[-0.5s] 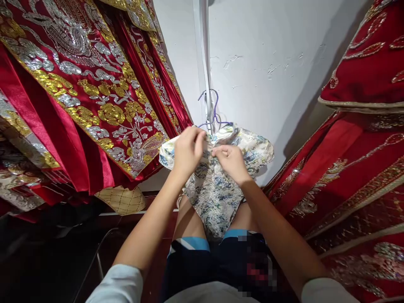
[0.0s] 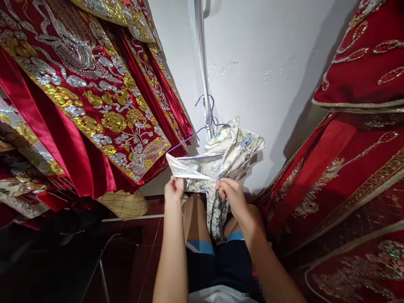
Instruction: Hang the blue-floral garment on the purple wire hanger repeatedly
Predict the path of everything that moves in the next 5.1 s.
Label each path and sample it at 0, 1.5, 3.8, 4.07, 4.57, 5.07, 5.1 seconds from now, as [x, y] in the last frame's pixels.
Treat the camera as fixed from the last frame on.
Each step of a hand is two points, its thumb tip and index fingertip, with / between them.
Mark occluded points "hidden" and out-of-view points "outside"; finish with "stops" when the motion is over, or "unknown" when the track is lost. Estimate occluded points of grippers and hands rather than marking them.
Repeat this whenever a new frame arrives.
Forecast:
white garment with blue floral print: [218, 173] [209, 194] [232, 171] [224, 176] [214, 182] [207, 186] [206, 187]
purple wire hanger: [211, 129] [211, 129] [235, 101] [227, 108] [213, 120] [199, 131] [199, 131]
left hand: [173, 170]/[173, 170] [174, 192]/[174, 196] [190, 154]/[164, 116] unknown
right hand: [219, 182]/[217, 189] [229, 162]/[226, 164] [322, 144]/[314, 144] unknown

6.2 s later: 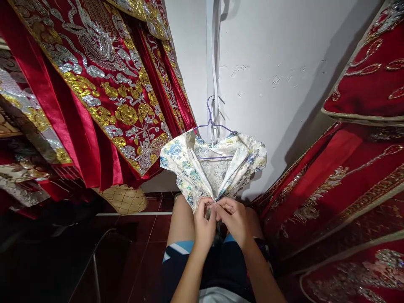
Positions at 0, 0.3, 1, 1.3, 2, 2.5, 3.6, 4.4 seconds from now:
white garment with blue floral print: [212, 178] [210, 180] [213, 182] [211, 179] [225, 187] [218, 221] [209, 187] [214, 184]
left hand: [216, 205]/[215, 204] [214, 204]/[214, 205] [209, 143]/[211, 136] [194, 130]/[198, 134] [207, 189]/[207, 194] [220, 196]/[223, 194] [180, 165]/[173, 172] [185, 145]/[190, 144]
right hand: [214, 205]/[214, 211] [216, 176]/[218, 186] [216, 141]/[218, 148] [213, 158]/[217, 164] [235, 192]/[240, 201] [215, 206]/[212, 210] [227, 154]/[232, 160] [238, 150]/[257, 131]

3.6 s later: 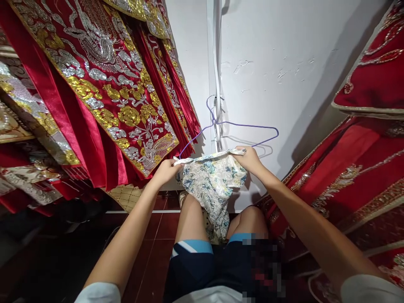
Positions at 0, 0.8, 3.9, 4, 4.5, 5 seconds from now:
white garment with blue floral print: [213, 185] [218, 183] [222, 179] [220, 179] [206, 173] [218, 172]
left hand: [184, 164]/[177, 170] [188, 144]/[193, 142] [203, 194]/[199, 188] [202, 195]/[197, 189] [218, 204]/[207, 192] [222, 189]/[221, 186]
right hand: [231, 153]/[236, 158] [242, 148]/[262, 127] unknown

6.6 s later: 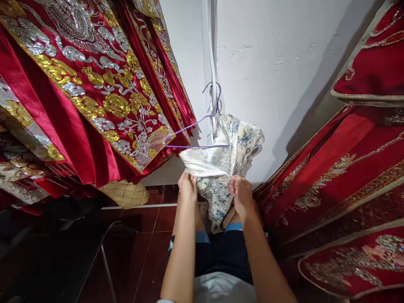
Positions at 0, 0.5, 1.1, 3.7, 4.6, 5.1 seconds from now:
white garment with blue floral print: [221, 168] [230, 204] [211, 180] hidden hidden hidden
left hand: [189, 167]/[191, 168] [231, 174]/[234, 176] [184, 174]/[177, 181] unknown
right hand: [232, 178]/[233, 187] [234, 179]/[226, 185] [230, 147]/[223, 138] unknown

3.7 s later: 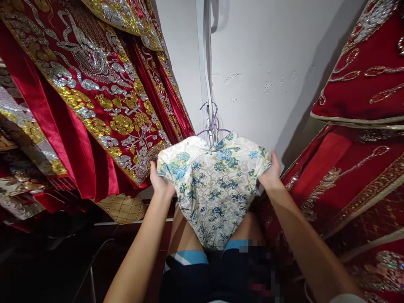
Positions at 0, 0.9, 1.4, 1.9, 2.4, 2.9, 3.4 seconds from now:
white garment with blue floral print: hidden hidden hidden [202, 188] [198, 186] [210, 181] [210, 181]

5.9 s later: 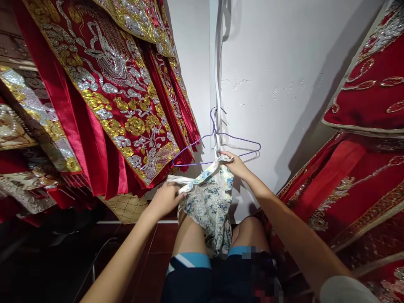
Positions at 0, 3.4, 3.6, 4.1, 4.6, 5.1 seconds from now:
white garment with blue floral print: [208, 202] hidden hidden [223, 191] [221, 193] [217, 190]
purple wire hanger: [215, 141] hidden hidden [236, 137] [223, 141] [223, 143]
right hand: [222, 164]/[218, 158] [248, 272]/[218, 233] [232, 186]/[227, 177] [288, 161]/[284, 165] [280, 161]/[273, 164] [240, 200]/[237, 209]

